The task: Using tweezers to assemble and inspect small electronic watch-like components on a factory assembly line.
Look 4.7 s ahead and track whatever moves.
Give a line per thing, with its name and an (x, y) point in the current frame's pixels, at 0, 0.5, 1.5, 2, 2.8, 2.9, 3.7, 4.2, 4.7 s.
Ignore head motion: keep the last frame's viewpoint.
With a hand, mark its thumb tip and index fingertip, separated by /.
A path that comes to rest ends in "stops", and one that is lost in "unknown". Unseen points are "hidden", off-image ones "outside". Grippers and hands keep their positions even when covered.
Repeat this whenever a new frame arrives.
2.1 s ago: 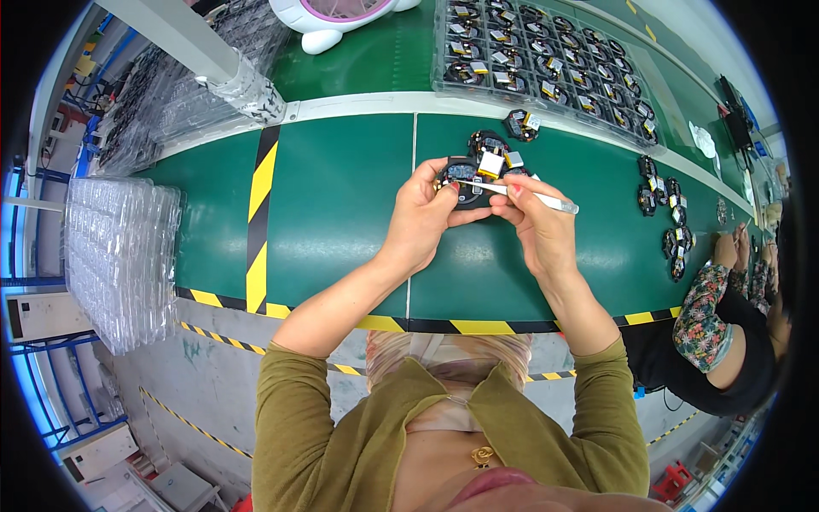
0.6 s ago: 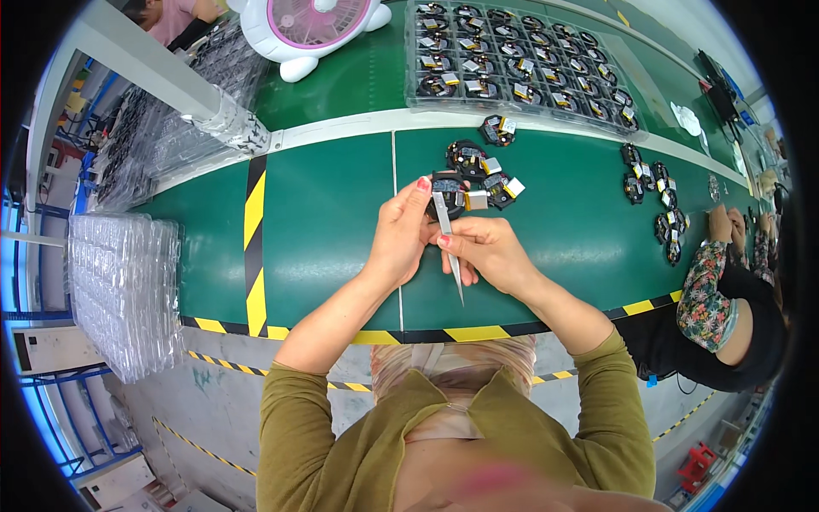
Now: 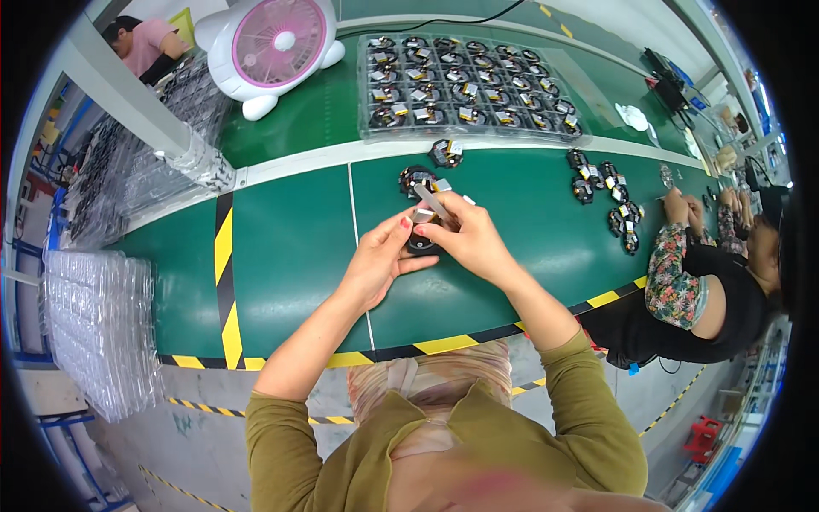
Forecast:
metal tweezers: (436, 207) (494, 149) (467, 193) (449, 223) stops
round black watch module with battery: (422, 232) (556, 176) stops
round black watch module with battery: (445, 154) (445, 154) (432, 215) (411, 230) (403, 231) stops
left hand: (402, 218)/(419, 207) (397, 208)/(413, 205) (413, 216)/(423, 200) (407, 226)/(403, 209) (400, 227)/(395, 224) (401, 229)/(396, 225) (405, 229)/(396, 221) (401, 230)/(394, 225) (402, 233)/(395, 231)
right hand: (420, 230)/(422, 210) (480, 154)/(498, 152) (451, 212)/(448, 200) (429, 226)/(421, 205) (422, 235)/(417, 218) (422, 236)/(416, 216) (429, 235)/(420, 220) (425, 233)/(416, 218) (428, 231)/(420, 224)

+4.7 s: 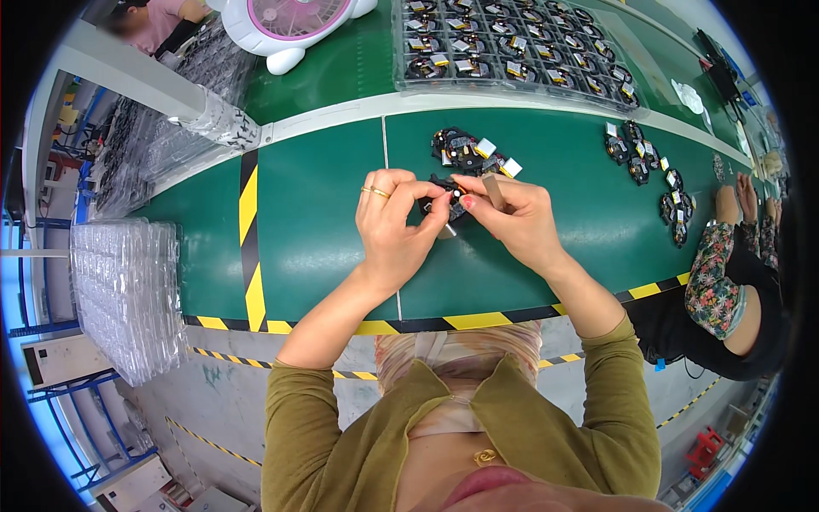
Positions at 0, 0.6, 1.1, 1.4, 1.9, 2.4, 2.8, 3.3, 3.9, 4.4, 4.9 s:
metal tweezers: (495, 195) (496, 184) (496, 190) (499, 187) (498, 189) (512, 183) (502, 176) (488, 173) (476, 218) (521, 160) (486, 180)
round black watch module with battery: (443, 200) (443, 196) (442, 199) (443, 200) (445, 204) (460, 220) (451, 209) (450, 206) (443, 195) (434, 188) (427, 178)
left hand: (440, 196)/(431, 194) (441, 188)/(431, 176) (439, 193)/(433, 190) (439, 195)/(434, 194) (445, 196)/(438, 178) (460, 212)/(460, 180) (454, 202)/(448, 178) (446, 191)/(443, 178) (439, 192)/(449, 162) (423, 181)/(438, 165) (418, 176)/(438, 161)
right hand: (468, 197)/(460, 188) (468, 192)/(457, 178) (468, 198)/(456, 180) (468, 196)/(455, 179) (471, 197)/(459, 184) (479, 195)/(470, 192) (473, 191)/(462, 182) (469, 195)/(466, 181) (465, 209)/(463, 198) (504, 164)/(493, 155) (482, 177)/(468, 166)

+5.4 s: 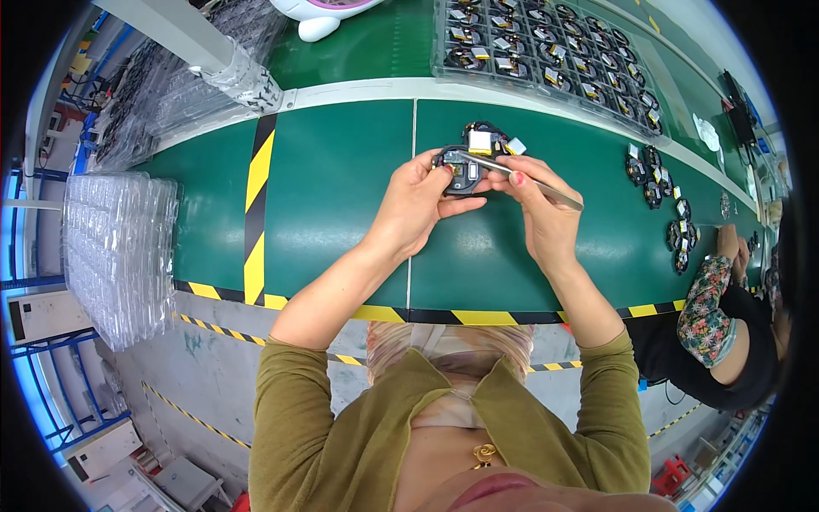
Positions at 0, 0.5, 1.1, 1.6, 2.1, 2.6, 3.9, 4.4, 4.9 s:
metal tweezers: (522, 180) (514, 192) (518, 180) (521, 181) (524, 181) (525, 182) (474, 229) (558, 148) (546, 159)
round black watch module with battery: (458, 170) (457, 168) (460, 168) (465, 170) (465, 169) (470, 172) (484, 178) (520, 162) (622, 161)
left hand: (450, 166)/(468, 155) (450, 164)/(464, 149) (453, 166)/(468, 149) (460, 172)/(472, 151) (460, 172)/(471, 152) (461, 171)/(474, 152) (452, 156)/(482, 158) (467, 166)/(479, 151) (447, 160)/(447, 139)
right hand: (515, 177)/(504, 161) (500, 194)/(495, 175) (519, 176)/(506, 160) (526, 173)/(511, 158) (528, 172)/(512, 159) (531, 173)/(514, 159) (467, 220)/(456, 228) (539, 158)/(548, 150) (500, 151)/(522, 138)

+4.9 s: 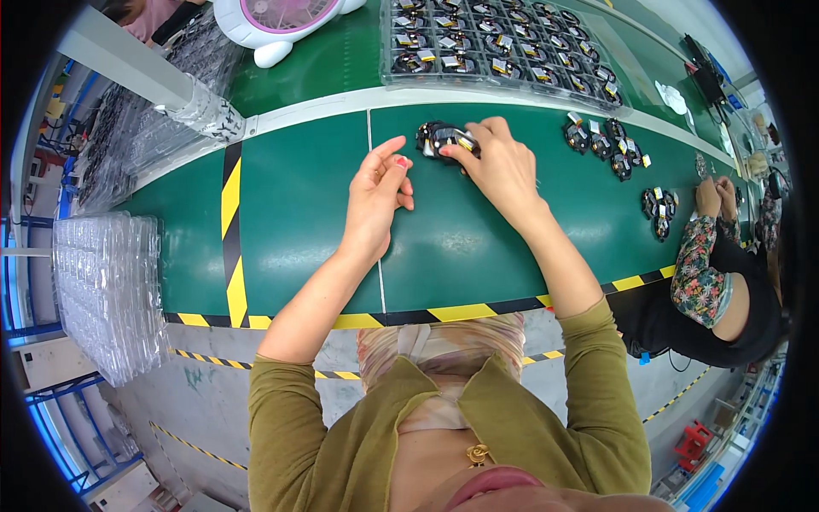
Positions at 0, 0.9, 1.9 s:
metal tweezers: (500, 148) (478, 170) (473, 185)
round black watch module with battery: (452, 143) (436, 189) (427, 185)
left hand: (404, 164)/(403, 144) (429, 182)/(428, 165) (427, 183)/(420, 178)
right hand: (456, 148)/(477, 132) (452, 178)/(443, 160) (444, 190)/(442, 162)

